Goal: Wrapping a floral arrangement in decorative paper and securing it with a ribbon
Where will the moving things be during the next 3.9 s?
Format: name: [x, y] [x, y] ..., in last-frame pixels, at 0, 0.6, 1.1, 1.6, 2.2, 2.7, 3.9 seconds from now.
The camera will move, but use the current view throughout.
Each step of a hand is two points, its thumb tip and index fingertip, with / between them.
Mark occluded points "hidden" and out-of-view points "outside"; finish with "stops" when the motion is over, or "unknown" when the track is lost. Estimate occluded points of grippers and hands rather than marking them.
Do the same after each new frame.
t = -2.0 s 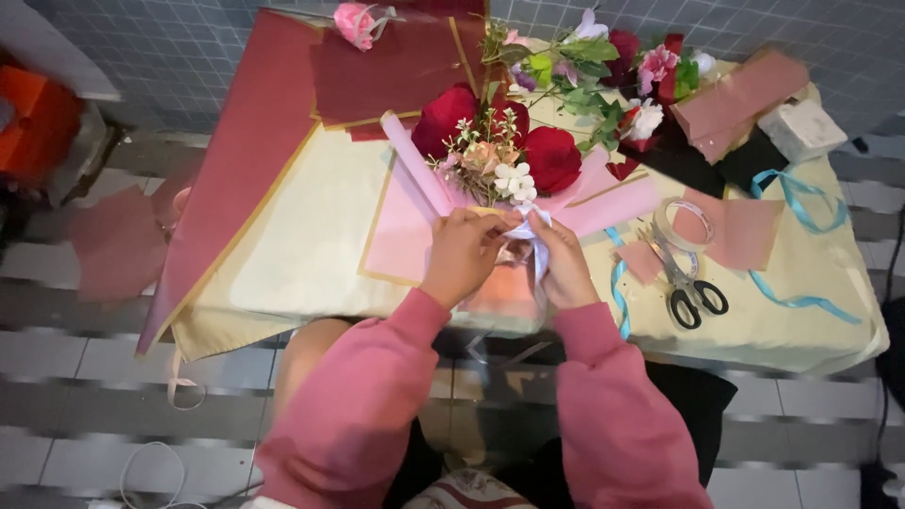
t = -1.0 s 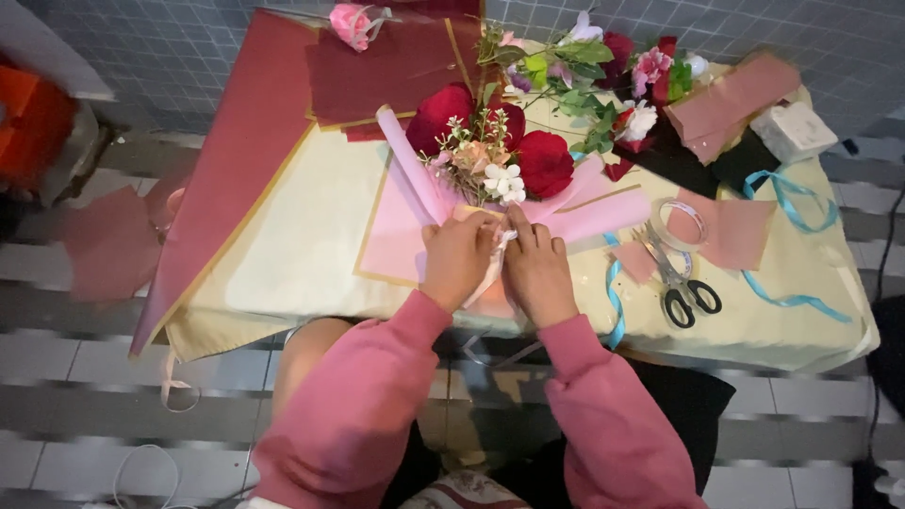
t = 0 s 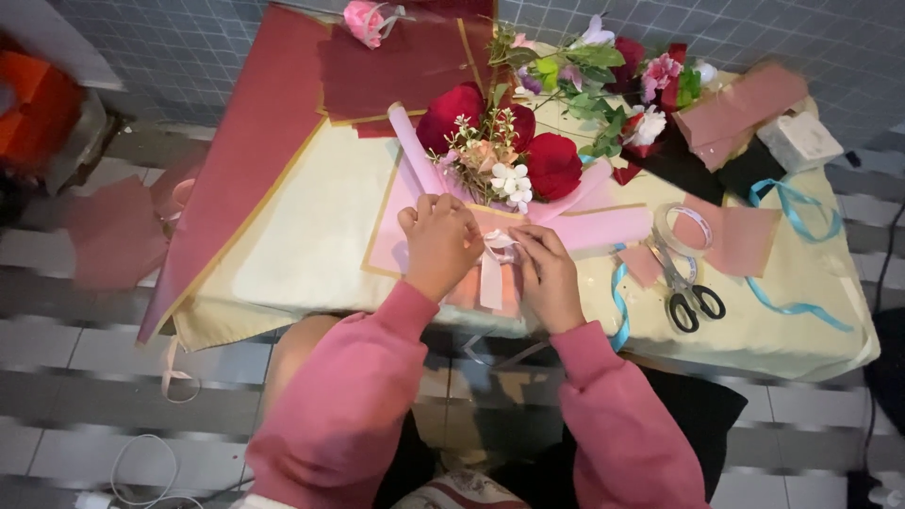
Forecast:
left hand: [476, 242]/[472, 242] [465, 245]/[462, 244] [462, 243]/[458, 241] [465, 243]/[461, 240] [437, 226]/[440, 222] [408, 223]/[413, 218] [450, 258]/[445, 260]
right hand: [516, 249]/[507, 231] [523, 257]/[526, 249] [517, 256]/[516, 261] [507, 256]/[512, 253] [534, 259]/[545, 261] [547, 267]/[555, 267] [499, 290]/[499, 272]

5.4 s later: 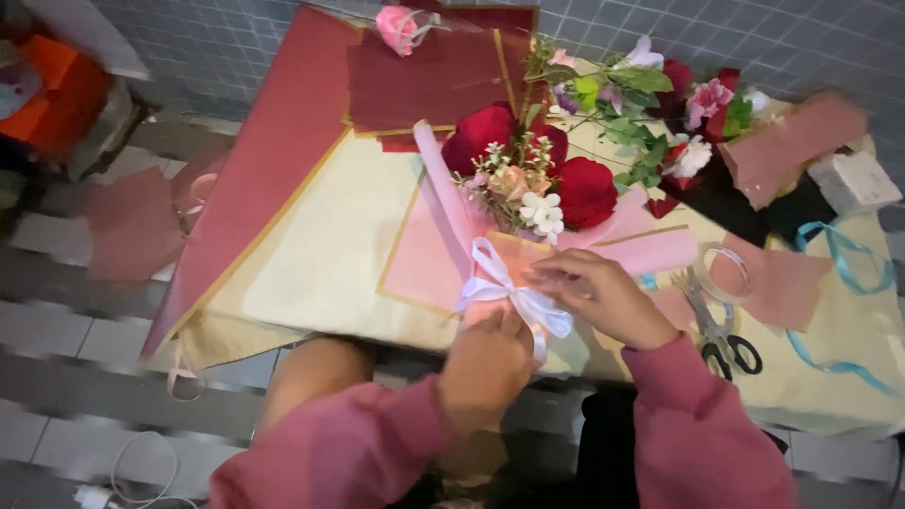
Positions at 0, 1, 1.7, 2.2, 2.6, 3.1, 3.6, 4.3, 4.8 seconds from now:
white satin ribbon: [512, 291] [521, 288] [521, 304] [523, 305] [538, 286] [523, 290] [526, 285] [523, 300] [510, 293]
left hand: [527, 350]/[519, 323] [486, 277]/[483, 262] [475, 284]/[473, 280] [485, 300]/[480, 300] [394, 242]/[385, 250] [491, 289]/[486, 268] [448, 274]/[454, 252] [285, 203]/[297, 187] [320, 211]/[277, 199]
right hand: [549, 296]/[536, 274] [554, 285]/[555, 265] [576, 302]/[573, 297] [568, 325]/[569, 322] [671, 345]/[675, 346] [565, 316]/[555, 288] [602, 292]/[600, 283] [736, 296]/[731, 294] [688, 304]/[690, 279]

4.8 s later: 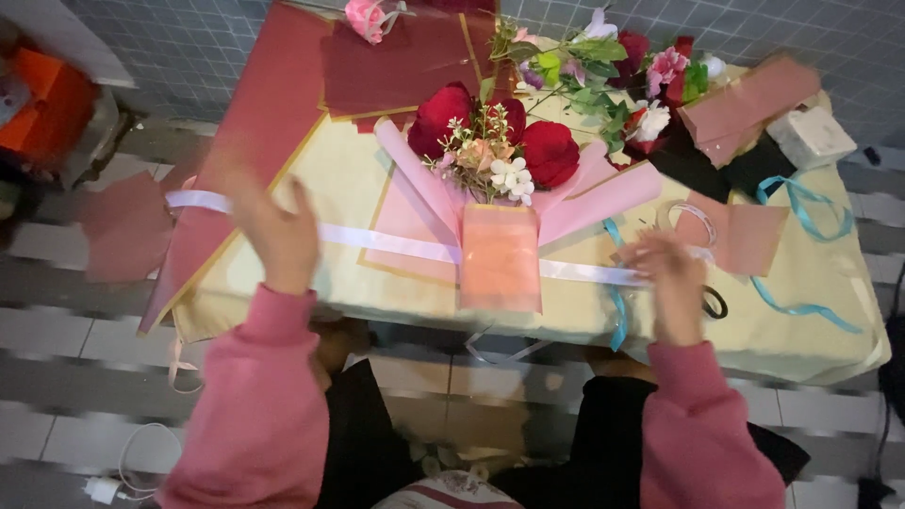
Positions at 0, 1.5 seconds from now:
left hand: [298, 189]/[254, 178] [379, 236]/[387, 215]
right hand: [655, 259]/[656, 235] [589, 296]/[589, 291]

